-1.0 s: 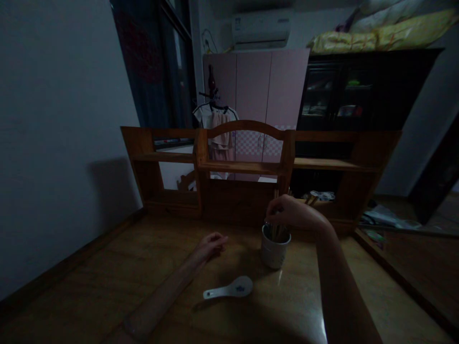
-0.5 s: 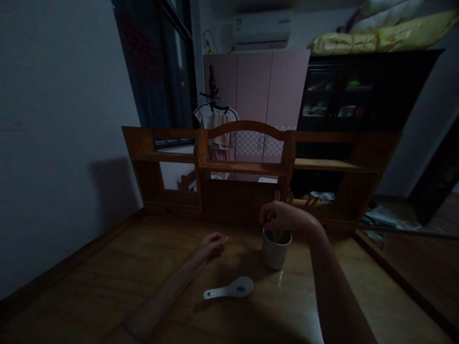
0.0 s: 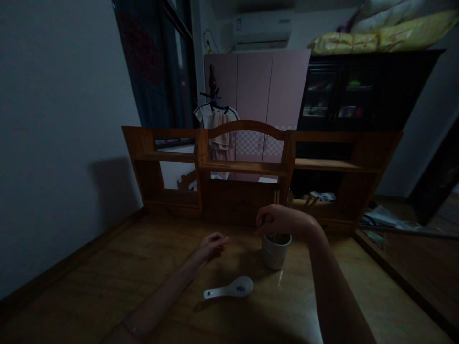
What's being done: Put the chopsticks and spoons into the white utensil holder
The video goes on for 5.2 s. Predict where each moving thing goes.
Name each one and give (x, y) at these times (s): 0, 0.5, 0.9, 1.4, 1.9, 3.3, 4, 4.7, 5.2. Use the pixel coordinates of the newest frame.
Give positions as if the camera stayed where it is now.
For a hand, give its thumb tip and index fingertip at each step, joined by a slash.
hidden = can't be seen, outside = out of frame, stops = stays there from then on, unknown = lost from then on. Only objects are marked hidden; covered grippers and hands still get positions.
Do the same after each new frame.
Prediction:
left hand: (228, 237)/(224, 241) (226, 236)/(222, 242) (218, 237)/(223, 234) (217, 240)/(224, 233) (218, 243)/(226, 236) stops
right hand: (258, 235)/(259, 228) (262, 197)/(269, 204) unknown

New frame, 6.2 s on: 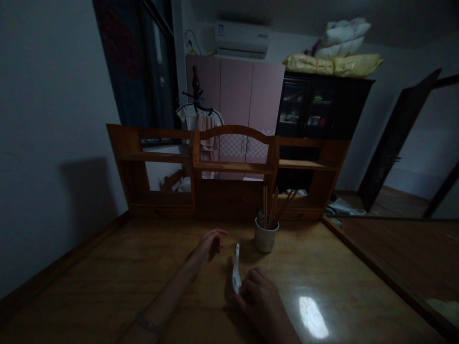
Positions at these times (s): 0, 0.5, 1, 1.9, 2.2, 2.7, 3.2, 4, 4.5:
white ceramic spoon: (237, 272) (234, 272) (275, 255) (275, 221) (273, 224) (271, 226) stops
left hand: (219, 236)/(226, 234) (220, 237)/(226, 235) (219, 237)/(226, 235) (221, 235)/(226, 235) (220, 236)/(226, 236) (220, 235)/(226, 236) (220, 236)/(227, 236) (236, 241)/(240, 245) (247, 243)/(254, 235)
right hand: (238, 296)/(242, 300) (247, 286)/(242, 292) (300, 259)/(293, 266) (275, 219)/(276, 218) (272, 226)/(274, 226) (271, 227)/(270, 230) (276, 219)/(273, 219) (287, 225)/(282, 224) (279, 234)/(274, 221)

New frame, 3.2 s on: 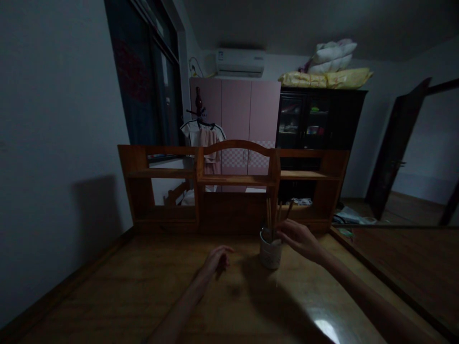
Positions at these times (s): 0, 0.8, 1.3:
left hand: (225, 252)/(232, 252) (241, 258)/(246, 262) (253, 259)/(259, 250)
right hand: (281, 233)/(279, 233) (293, 239)/(288, 238) (286, 249)/(280, 234)

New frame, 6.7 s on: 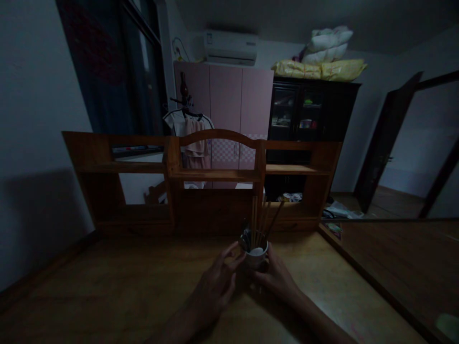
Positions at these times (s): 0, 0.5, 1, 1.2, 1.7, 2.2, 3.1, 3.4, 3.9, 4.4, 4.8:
white ceramic spoon: (256, 252) (256, 252) (256, 252) (256, 252) (256, 252) (256, 252) (255, 261) (256, 262) (255, 263) (252, 264) (250, 261)
white utensil holder: (254, 258) (253, 258) (252, 258) (253, 258) (252, 258) (252, 259) (252, 262) (251, 262) (249, 264) (248, 267) (248, 269)
bunch of wooden chopsticks: (258, 226) (258, 226) (258, 226) (258, 226) (258, 226) (258, 226) (255, 230) (254, 230) (253, 230) (250, 229) (248, 228)
metal spoons: (245, 236) (245, 236) (245, 236) (245, 236) (245, 236) (245, 236) (241, 240) (240, 242) (239, 244) (236, 245) (234, 245)
right hand: (254, 273)/(256, 245) (254, 274)/(255, 246) (256, 275)/(255, 247) (255, 274)/(254, 247) (255, 274)/(255, 246) (255, 275)/(255, 246) (253, 277)/(254, 248) (251, 278)/(254, 249) (251, 282)/(252, 251) (249, 289)/(251, 251) (248, 289)/(250, 252)

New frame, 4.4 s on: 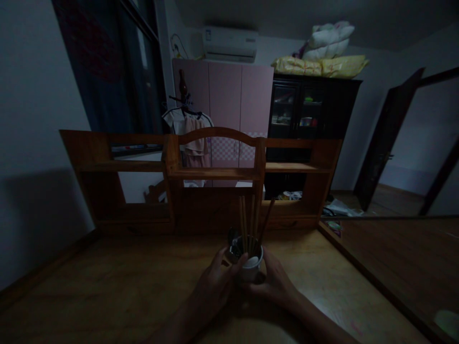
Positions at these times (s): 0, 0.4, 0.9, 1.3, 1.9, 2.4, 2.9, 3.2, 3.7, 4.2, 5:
white ceramic spoon: (252, 262) (250, 259) (245, 252) (230, 250) (227, 252) (228, 251) (228, 257) (227, 261) hidden hidden (218, 252)
white utensil holder: (247, 265) (247, 266) (250, 269) (249, 268) (248, 268) (251, 269) (253, 271) (255, 274) (252, 275) (247, 274) (249, 269)
bunch of wooden chopsticks: (250, 227) (247, 226) (242, 225) (231, 229) (226, 230) (227, 231) (223, 237) (219, 242) (221, 243) (217, 242) (209, 238)
metal spoons: (235, 243) (233, 243) (224, 241) (218, 238) (216, 236) (217, 239) (213, 246) (212, 252) (210, 252) (207, 249) (191, 242)
left hand: (230, 274)/(244, 257) (229, 274)/(241, 255) (227, 275)/(240, 252) (226, 274)/(235, 247) (224, 260)/(225, 238) (223, 255)/(228, 238) (226, 258)/(230, 239) (229, 262)/(235, 245) (228, 259)/(233, 245) (228, 254)/(229, 242) (214, 243)/(212, 232)
right hand: (249, 286)/(251, 249) (248, 287)/(249, 250) (249, 288)/(250, 251) (250, 286)/(251, 246) (253, 280)/(253, 248) (261, 264)/(253, 251) (263, 257)/(248, 256) (264, 257)/(252, 263) (262, 262)/(248, 259) (257, 263)/(245, 258) (259, 256)/(247, 262)

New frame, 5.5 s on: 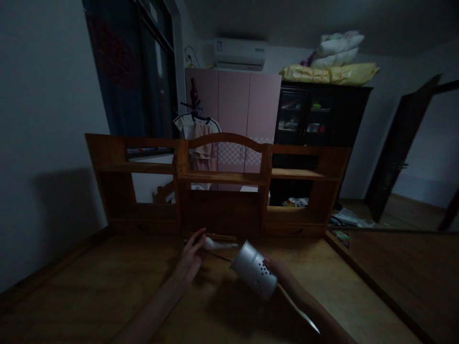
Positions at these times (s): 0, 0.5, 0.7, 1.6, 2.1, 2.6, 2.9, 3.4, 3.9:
white ceramic spoon: (215, 245) (214, 247) (212, 248) (206, 257) (202, 260) (199, 261) (199, 261) (204, 259) hidden
white utensil holder: (255, 270) (259, 260) (259, 260) (257, 263) stops
bunch of wooden chopsticks: (212, 238) (211, 239) (210, 241) (211, 248) (208, 259) (203, 264) (202, 255) (201, 248) hidden
left hand: (206, 236)/(204, 229) (204, 237)/(203, 229) (204, 236)/(203, 229) (206, 238)/(206, 228) (206, 238)/(207, 231) (207, 237)/(208, 230) (206, 236)/(208, 229) (207, 241)/(213, 234) unknown

